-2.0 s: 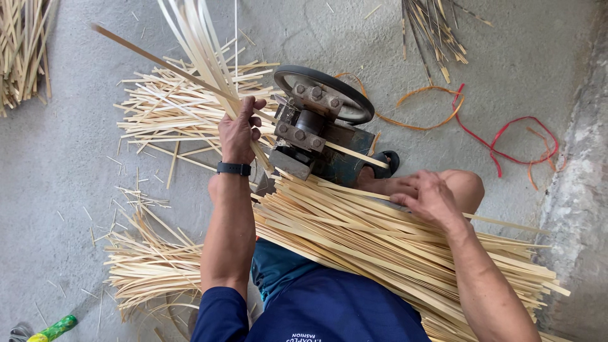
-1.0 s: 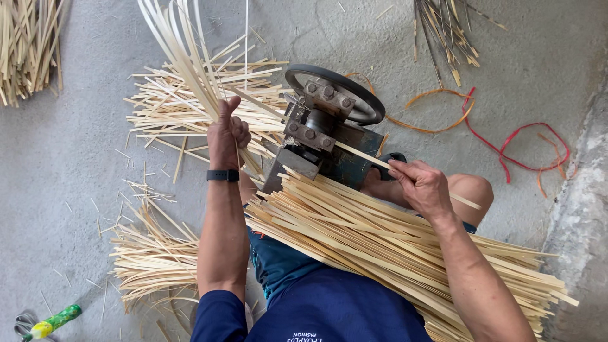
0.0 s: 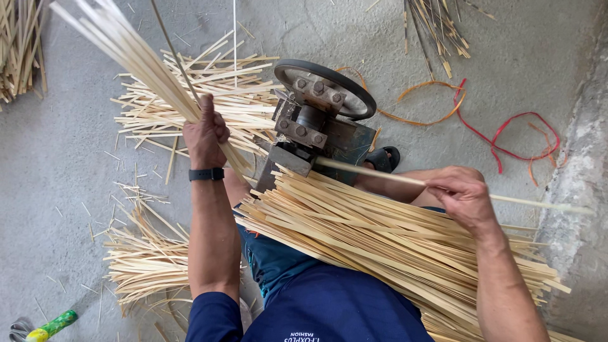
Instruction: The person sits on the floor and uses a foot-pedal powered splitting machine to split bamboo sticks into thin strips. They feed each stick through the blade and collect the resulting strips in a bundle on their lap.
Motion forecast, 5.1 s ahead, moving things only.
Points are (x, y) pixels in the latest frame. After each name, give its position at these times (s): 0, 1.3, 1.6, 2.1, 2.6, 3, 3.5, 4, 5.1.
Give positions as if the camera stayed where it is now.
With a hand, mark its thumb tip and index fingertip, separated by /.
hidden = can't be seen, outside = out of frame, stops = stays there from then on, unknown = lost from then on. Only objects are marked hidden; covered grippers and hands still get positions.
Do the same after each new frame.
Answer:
bundle of thin split bamboo strips: (157, 78) (148, 80) (177, 74) (218, 64) (143, 69) (209, 70) (170, 61) (54, 146) (140, 97)
flat bamboo stick: hidden (459, 193) (449, 189) (239, 95) hidden hidden hidden hidden hidden
flat bamboo stick: hidden (454, 202) (451, 193) (445, 204) (471, 198) (353, 150) (219, 100) hidden hidden
flat bamboo stick: hidden hidden hidden hidden hidden hidden (441, 204) (471, 193) hidden
left hand: (206, 97)/(211, 106) (187, 92)/(203, 92) (220, 96)/(224, 100) (233, 97)/(257, 95) (195, 91)/(210, 96) (251, 98)/(253, 97) (197, 89)/(220, 90) (52, 141)/(76, 132) (175, 98)/(190, 101)
right hand: (430, 189)/(430, 184) (440, 185)/(439, 180) (408, 176)/(407, 168) (417, 203)/(418, 197) (416, 179)/(421, 180) (399, 175)/(399, 171) (414, 200)/(412, 193) (413, 177)/(414, 169) (411, 172)/(411, 165)

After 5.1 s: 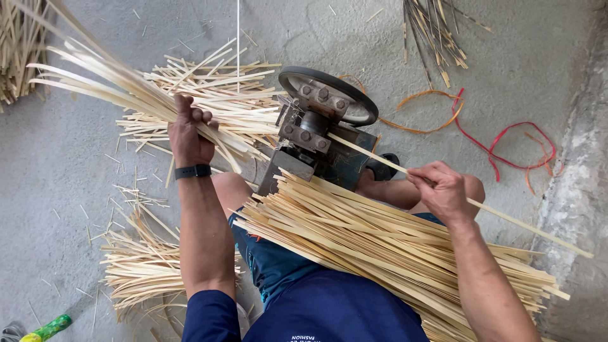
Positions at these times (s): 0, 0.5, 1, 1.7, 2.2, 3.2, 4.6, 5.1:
bundle of thin split bamboo strips: (143, 95) (191, 80) (216, 67) (234, 94) (150, 70) (142, 78) (234, 92) (200, 86)
flat bamboo stick: (461, 197) (421, 186) (225, 85) hidden hidden hidden hidden hidden
flat bamboo stick: hidden hidden hidden hidden hidden hidden (432, 218) (460, 198)
left hand: (177, 96)/(192, 101) (239, 100)/(238, 101) (257, 93)/(261, 95) (267, 100)/(263, 108) (162, 57)/(178, 54) (192, 98)/(201, 99) (257, 94)/(259, 98) (237, 103)/(240, 108)
right hand: (409, 176)/(409, 169) (389, 178)/(387, 167) (398, 187)/(399, 181) (405, 202)/(407, 194) (396, 178)/(396, 168) (419, 188)/(425, 184) (411, 212)/(411, 205) (394, 176)/(396, 168)

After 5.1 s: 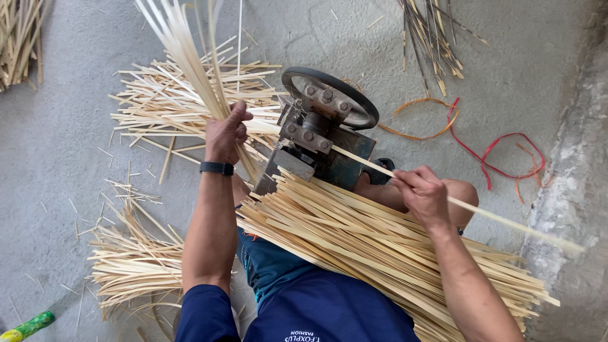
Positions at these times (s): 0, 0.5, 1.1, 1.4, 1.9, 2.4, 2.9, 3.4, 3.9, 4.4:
bundle of thin split bamboo strips: (204, 84) (224, 79) (185, 78) (219, 86) (194, 78) (184, 85) (218, 87) (228, 85) (216, 84) (106, 160)
flat bamboo stick: (454, 200) (243, 100) hidden hidden hidden hidden hidden hidden hidden hidden
flat bamboo stick: hidden hidden (453, 201) (342, 152) (139, 57) hidden hidden hidden hidden hidden
flat bamboo stick: hidden hidden hidden hidden (438, 216) (468, 206) (352, 157) hidden hidden hidden
left hand: (241, 102)/(242, 107) (256, 96)/(263, 104) (224, 93)/(222, 104) (253, 100)/(258, 107) (223, 85)/(230, 93) (201, 93)/(214, 99) (245, 95)/(248, 98) (260, 122)/(254, 129) (250, 172)/(245, 171) (160, 183)/(168, 192)
right hand: (392, 179)/(394, 171) (392, 213)/(392, 210) (407, 185)/(405, 178) (394, 182)/(396, 170) (397, 211)/(396, 206) (424, 187)/(426, 180) (396, 181)/(397, 173) (352, 150)/(352, 141) (240, 52)/(249, 50) (380, 30)/(381, 41)

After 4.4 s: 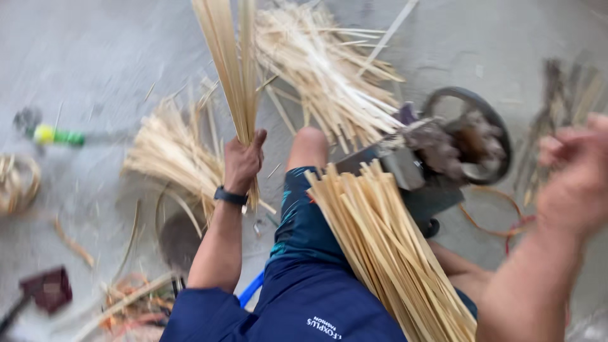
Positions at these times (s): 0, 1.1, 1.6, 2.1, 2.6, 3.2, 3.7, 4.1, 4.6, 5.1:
flat bamboo stick: hidden hidden (496, 316) (532, 331) (425, 194) hidden hidden hidden hidden hidden
flat bamboo stick: hidden hidden hidden hidden hidden hidden (545, 328) (441, 215) hidden hidden
flat bamboo stick: hidden hidden hidden hidden hidden hidden hidden hidden (488, 297) (475, 259)
left hand: (264, 134)/(261, 144) (253, 197)/(235, 197) (291, 146)/(274, 136) (348, 143)/(342, 133) (389, 120)/(388, 116) (443, 87)/(470, 86) (421, 124)/(423, 115) (385, 128)/(382, 122) (377, 125)/(374, 120) (388, 122)/(383, 116)
right hand: (572, 129)/(562, 137) (436, 255)/(437, 250) (456, 272)/(456, 270) (505, 294)/(511, 292) (463, 242)/(464, 235) (503, 249)/(527, 239) (513, 282)/(513, 280) (452, 246)/(459, 239) (482, 290)/(480, 286) (458, 245)/(462, 235)

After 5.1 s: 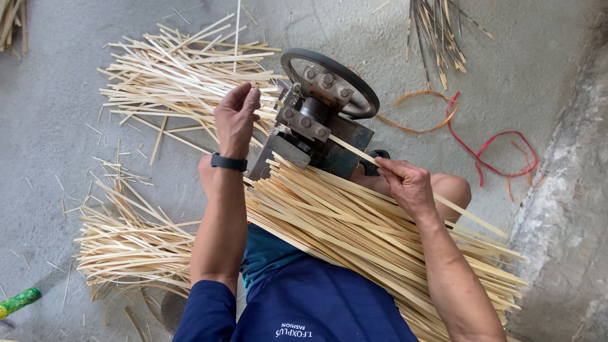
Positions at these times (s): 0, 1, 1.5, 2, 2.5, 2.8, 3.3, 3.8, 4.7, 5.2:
small bundle of thin split bamboo strips: hidden (187, 68) (237, 81) (214, 77) (211, 80) (220, 72) (139, 47) (196, 72) (125, 132) (195, 83)
flat bamboo stick: hidden (454, 200) (324, 133) (170, 53) hidden hidden hidden hidden hidden hidden
flat bamboo stick: hidden hidden hidden (448, 195) (348, 148) (236, 76) hidden hidden hidden hidden
flat bamboo stick: hidden hidden hidden hidden hidden hidden hidden hidden (424, 208) (411, 190)
left hand: (256, 90)/(252, 85) (196, 75)/(211, 75) (258, 84)/(262, 84) (222, 68)/(231, 66) (242, 86)/(239, 84) (246, 76)/(247, 79) (127, 34)/(158, 32) (201, 73)/(223, 78) (190, 185)/(215, 188) (239, 103)/(240, 101)
right hand: (380, 170)/(379, 159) (430, 190)/(432, 184) (391, 181)/(393, 171) (429, 188)/(430, 182) (385, 171)/(387, 162) (390, 178)/(391, 170) (372, 178)/(374, 169) (382, 201)/(381, 197) (392, 202)/(393, 193) (374, 174)/(377, 162)

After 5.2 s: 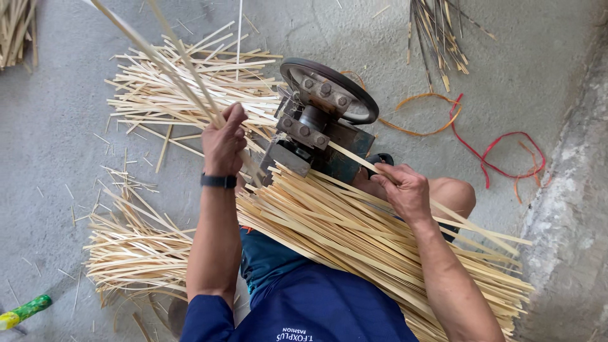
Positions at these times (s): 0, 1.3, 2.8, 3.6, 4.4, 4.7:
small bundle of thin split bamboo strips: (195, 90) (223, 86) (223, 78) (169, 80) (195, 71) (143, 86)
flat bamboo stick: (423, 213) (336, 145) hidden hidden hidden hidden
flat bamboo stick: hidden (427, 202) (294, 121) hidden hidden hidden
flat bamboo stick: hidden hidden hidden (463, 206) (197, 54) hidden
flat bamboo stick: hidden hidden hidden hidden (396, 225) (443, 206)
left hand: (238, 109)/(240, 107) (256, 95)/(255, 91) (258, 88)/(263, 95) (196, 88)/(215, 90) (235, 77)/(243, 75) (172, 73)/(182, 73)
right hand: (375, 177)/(378, 165) (382, 177)/(383, 166) (391, 199)/(397, 193) (431, 192)/(430, 188) (387, 227)/(389, 224) (437, 206)/(437, 205)

